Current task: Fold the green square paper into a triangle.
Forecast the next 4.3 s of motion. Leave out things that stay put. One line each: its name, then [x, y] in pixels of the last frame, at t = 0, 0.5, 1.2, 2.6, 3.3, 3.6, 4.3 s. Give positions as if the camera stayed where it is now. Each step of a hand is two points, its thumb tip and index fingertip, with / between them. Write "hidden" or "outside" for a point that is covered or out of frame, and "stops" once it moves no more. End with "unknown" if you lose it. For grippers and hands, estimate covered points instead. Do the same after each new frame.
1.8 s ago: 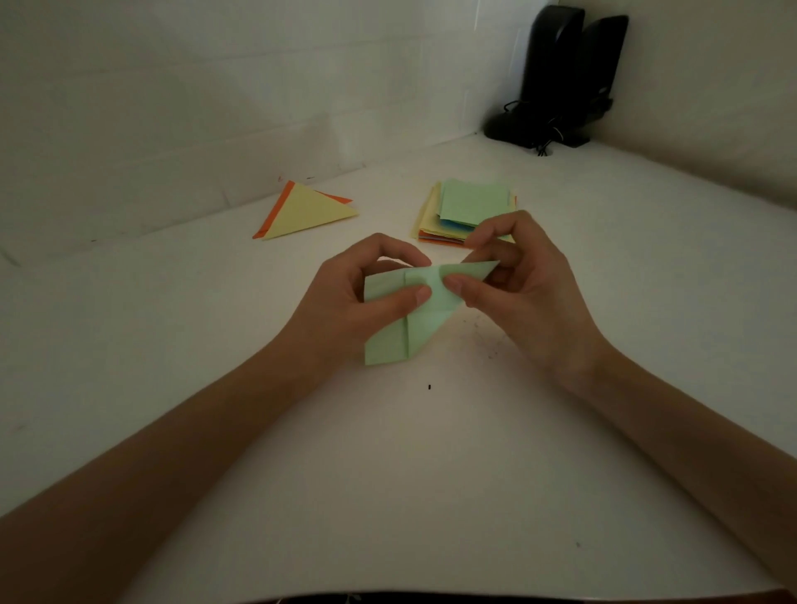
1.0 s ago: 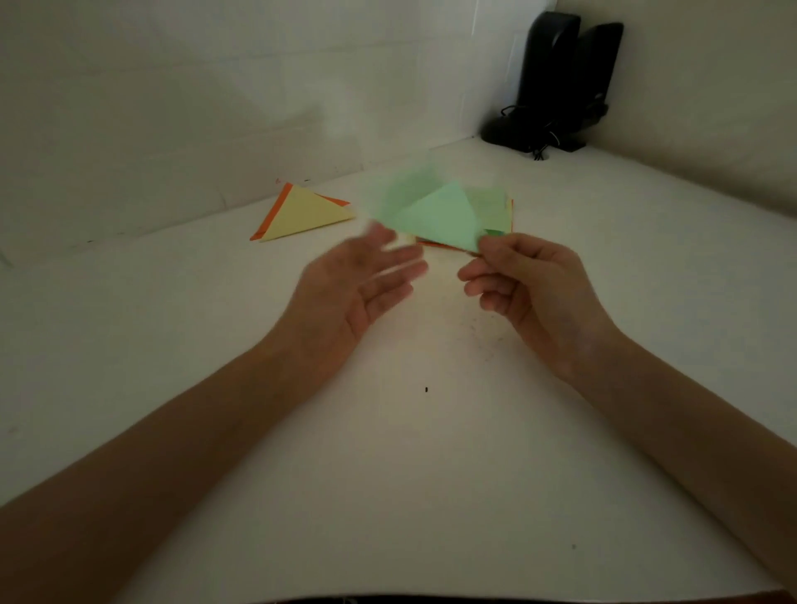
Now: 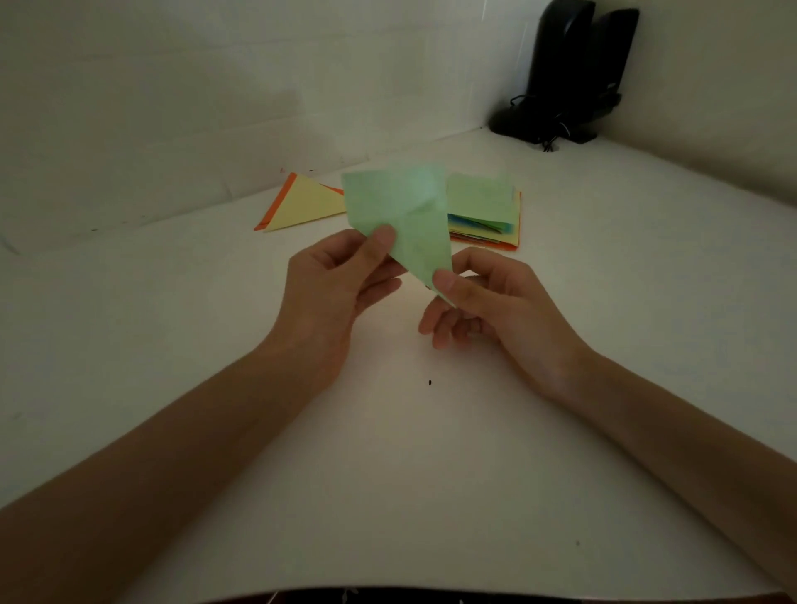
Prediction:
green square paper: [406, 218] [380, 240] [416, 293] [422, 343] [432, 340] [437, 331] [437, 314]
left hand: [390, 232]/[401, 239] [347, 216]/[365, 247] [406, 270]/[413, 281] [430, 282]/[433, 293] [429, 292]/[434, 299] [413, 279]/[432, 285] [396, 278]/[412, 272]
right hand: [430, 276]/[429, 284] [440, 271]/[434, 277] [472, 266]/[458, 241] [431, 294]/[435, 305] [434, 293]/[438, 299] [446, 286]/[437, 290] [451, 301]/[426, 281]

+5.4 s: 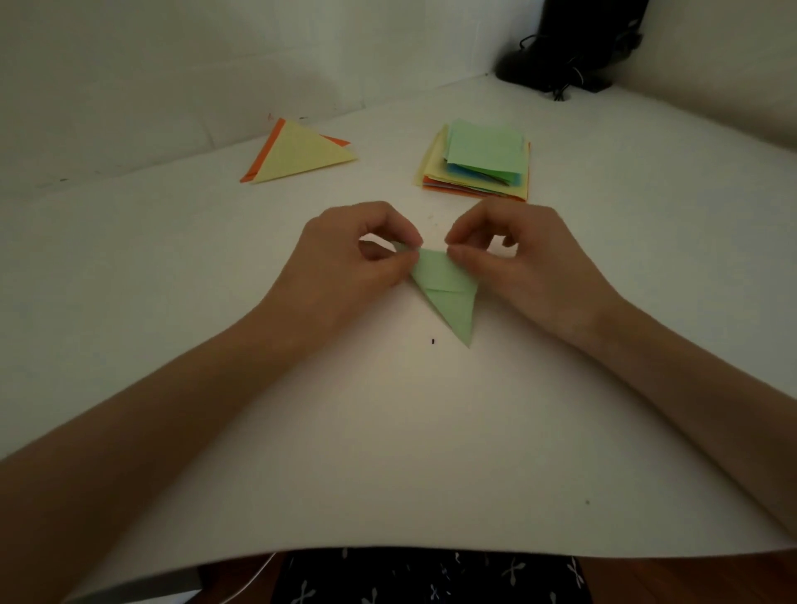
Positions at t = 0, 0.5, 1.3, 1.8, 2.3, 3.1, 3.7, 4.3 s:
green square paper: [447, 281] [452, 293] [459, 301] [449, 290] [446, 291] [421, 266] [429, 286] [436, 279]
left hand: [414, 253]/[421, 244] [409, 274]/[419, 272] [391, 303]/[411, 284] [392, 309]/[408, 288] [402, 293]/[409, 281] [405, 288]/[408, 237] [381, 265]/[382, 240] [383, 272]/[396, 244]
right hand: [446, 247]/[442, 245] [499, 267]/[449, 264] [480, 292]/[436, 280] [496, 312]/[433, 295] [438, 299]/[432, 258] [441, 216]/[435, 239] [434, 226]/[426, 221] [419, 266]/[409, 238]

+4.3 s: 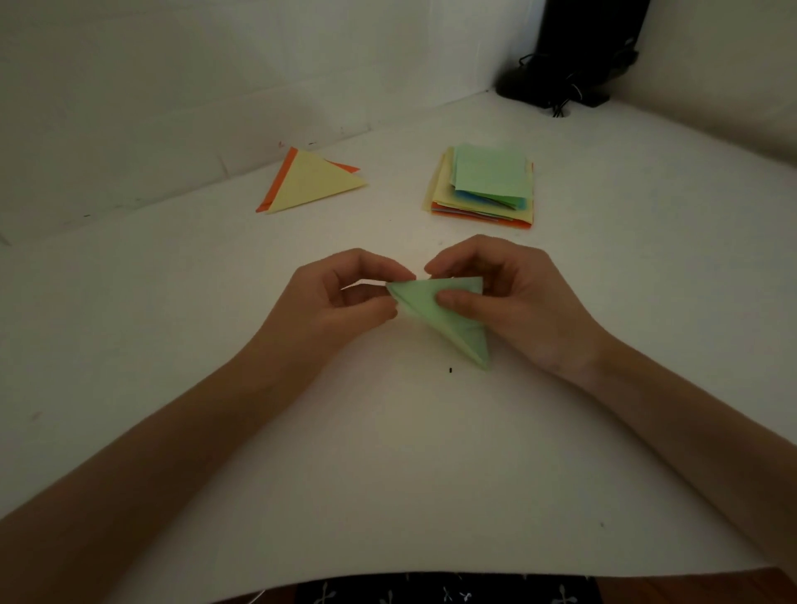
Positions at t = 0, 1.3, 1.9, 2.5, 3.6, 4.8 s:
green square paper: [452, 313] [474, 212] [432, 271] [426, 275] [427, 260] [327, 186]
green square paper: [491, 171] [491, 171] [491, 171] [491, 171] [492, 168] [446, 318]
left hand: [402, 307]/[414, 281] [427, 242]/[427, 250] [395, 263]/[382, 273] [316, 293]/[354, 286] [408, 274]/[410, 270] [427, 305]/[431, 263]
right hand: [434, 299]/[426, 276] [470, 238]/[473, 247] [457, 281]/[470, 290] [493, 281]/[429, 289] [506, 203]/[508, 163] [484, 306]/[466, 301]

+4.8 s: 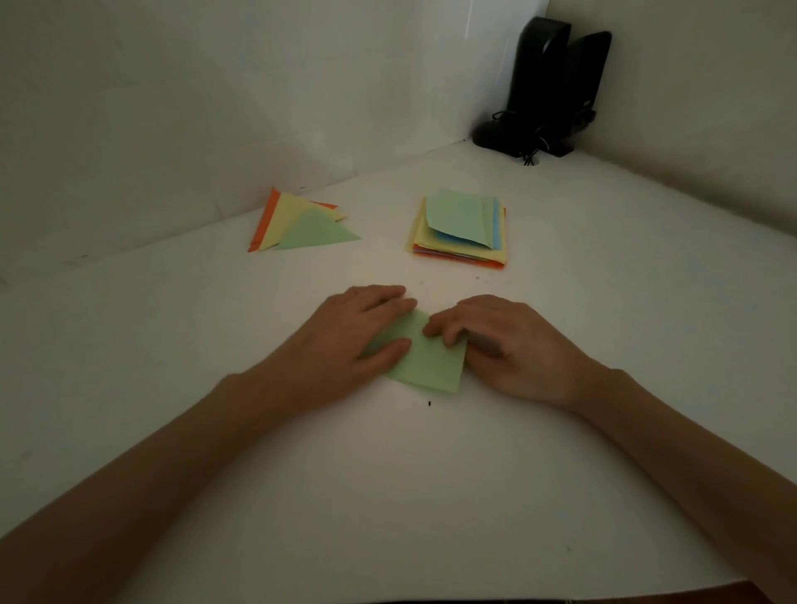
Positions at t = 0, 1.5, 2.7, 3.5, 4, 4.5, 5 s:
green square paper: [426, 354] [405, 336] [403, 326] [406, 330] [408, 329] [400, 332] [398, 332]
left hand: [408, 341]/[412, 301] [416, 303]/[416, 292] [404, 304]/[410, 290] [404, 304]/[402, 259] [402, 308]/[410, 293] [400, 304]/[407, 289] [401, 308]/[399, 272]
right hand: [461, 342]/[444, 338] [444, 329]/[451, 346] [454, 309]/[445, 296] [461, 302]/[447, 304] [456, 300]/[450, 301] [463, 295]/[456, 315] [458, 302]/[460, 319]

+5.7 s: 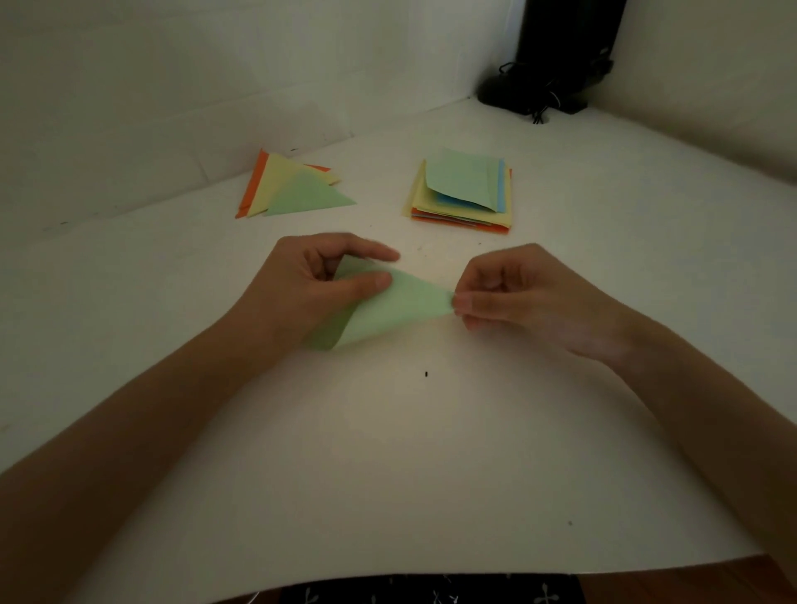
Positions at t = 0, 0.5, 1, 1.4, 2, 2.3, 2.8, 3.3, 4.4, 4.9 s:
green square paper: [377, 303] [394, 188] [390, 203] [388, 201] [405, 206] [406, 208] [426, 220] [443, 212] [453, 229] [438, 238]
left hand: [390, 272]/[398, 250] [444, 235]/[449, 233] [428, 218]/[435, 222] [423, 216]/[431, 215] [439, 223]/[452, 215] [426, 216]/[434, 205] [415, 218]/[417, 230] [439, 244]/[444, 258] [444, 260]/[444, 270] [401, 214]/[399, 262]
right hand: [450, 300]/[462, 315] [457, 242]/[460, 265] [441, 265]/[448, 282] [441, 268]/[449, 285] [453, 251]/[455, 192] [458, 248]/[464, 189] [477, 239]/[488, 186] [456, 227]/[463, 247] [482, 219]/[475, 248] [472, 266]/[482, 285]

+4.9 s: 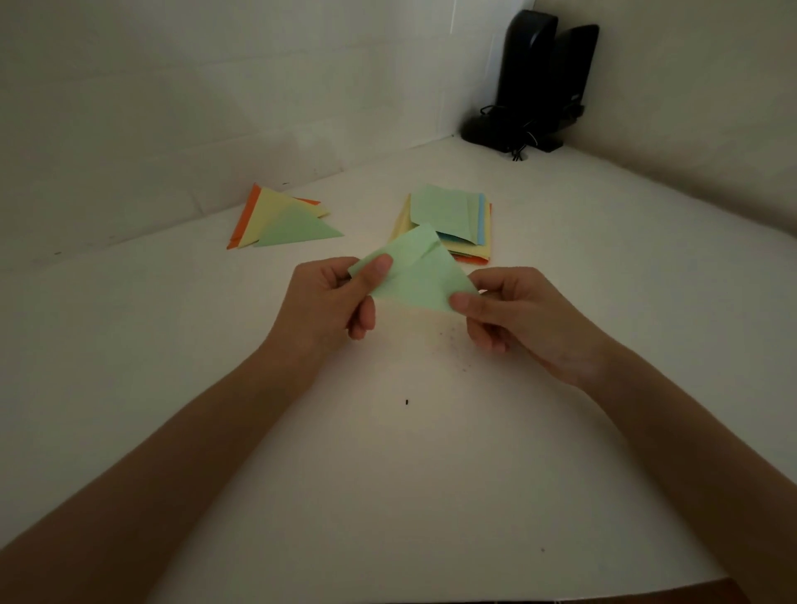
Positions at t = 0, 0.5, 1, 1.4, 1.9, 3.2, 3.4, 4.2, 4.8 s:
green square paper: [418, 271] [405, 247] [431, 276] [405, 285] [427, 338] [420, 350] [420, 359] [421, 358] [423, 348]
left hand: [384, 249]/[381, 293] [382, 253]/[392, 257] [402, 268]/[407, 280] [368, 243]/[363, 281] [423, 281]/[418, 304] [422, 286]/[431, 306] [423, 287]/[431, 308] [424, 296]/[429, 302] [423, 277]/[414, 298]
right hand: [451, 297]/[459, 316] [438, 307]/[421, 303] [448, 283]/[444, 281] [412, 332]/[405, 309] [445, 278]/[437, 282] [439, 296]/[427, 290] [436, 300]/[422, 298] [433, 302]/[429, 321] [435, 293]/[432, 304]

